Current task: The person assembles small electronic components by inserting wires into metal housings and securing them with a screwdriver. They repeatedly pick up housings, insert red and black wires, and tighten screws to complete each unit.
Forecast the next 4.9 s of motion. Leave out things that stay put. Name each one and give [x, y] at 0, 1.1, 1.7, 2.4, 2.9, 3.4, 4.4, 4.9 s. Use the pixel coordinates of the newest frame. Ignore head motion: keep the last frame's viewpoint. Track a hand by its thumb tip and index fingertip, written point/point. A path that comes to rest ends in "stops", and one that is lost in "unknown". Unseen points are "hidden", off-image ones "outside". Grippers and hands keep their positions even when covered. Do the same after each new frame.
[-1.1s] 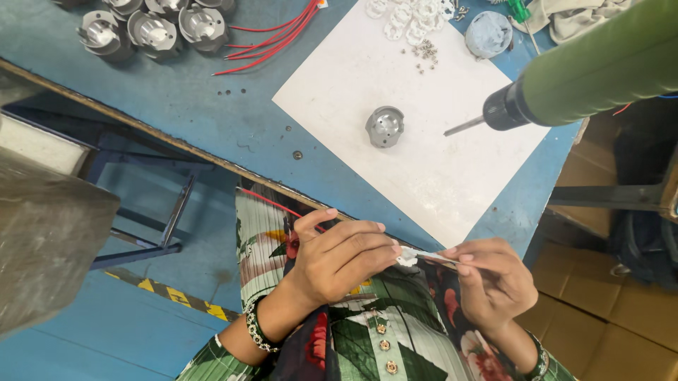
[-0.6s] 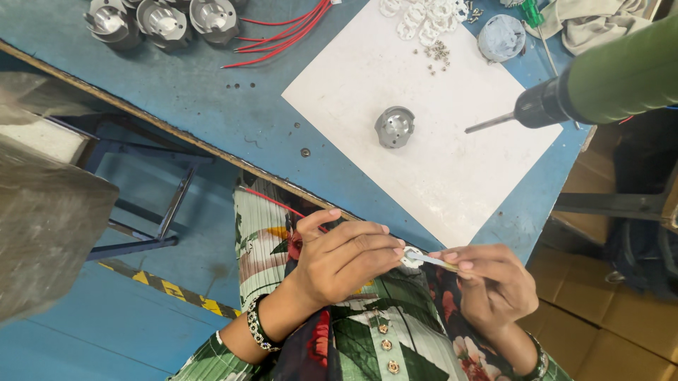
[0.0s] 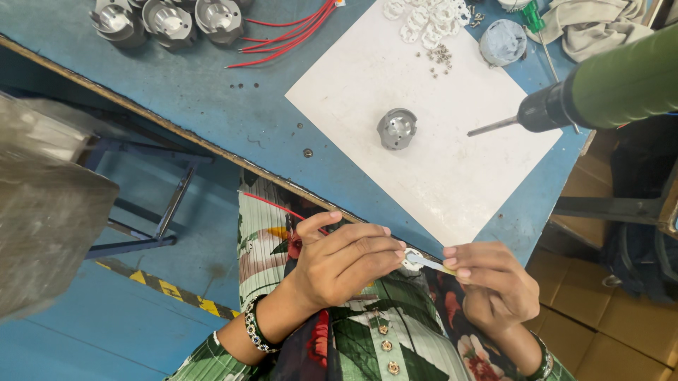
white LED holder with red and black wires: [412, 260] [412, 267] [411, 265] [410, 262] [396, 264] [396, 262] [401, 241] [400, 248]
thin flat paste spatula: [436, 267] [438, 268] [441, 269] [518, 139] [564, 59] [555, 61] hidden hidden
left hand: [398, 256]/[395, 259] [399, 267]/[396, 265] [393, 263]/[394, 264] [391, 260]/[394, 260] [385, 263]/[380, 265] [384, 262]/[379, 264] [389, 242]/[386, 238] [390, 249]/[386, 247]
right hand: [465, 257]/[468, 267] [459, 253]/[467, 267] [469, 255]/[475, 270] [552, 180]/[548, 184] [551, 72]/[560, 63] [539, 75]/[548, 66] [433, 256]/[446, 245] [410, 248]/[420, 244]

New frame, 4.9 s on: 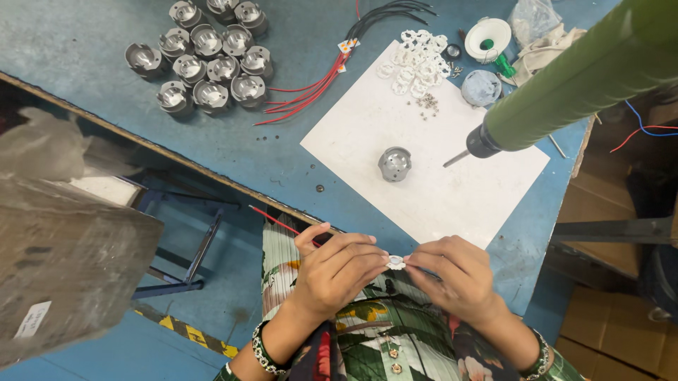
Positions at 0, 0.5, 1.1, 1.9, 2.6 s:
white LED holder with red and black wires: [395, 261] [392, 234] [397, 172] [403, 149] hidden
left hand: [386, 263]/[381, 260] [379, 240]/[375, 234] [390, 171]/[388, 169] [392, 144]/[386, 142] [399, 132]/[401, 131]
right hand: [407, 263]/[413, 257] [405, 243]/[406, 238] [408, 176]/[412, 178] [411, 151]/[414, 147] [413, 154]/[412, 151]

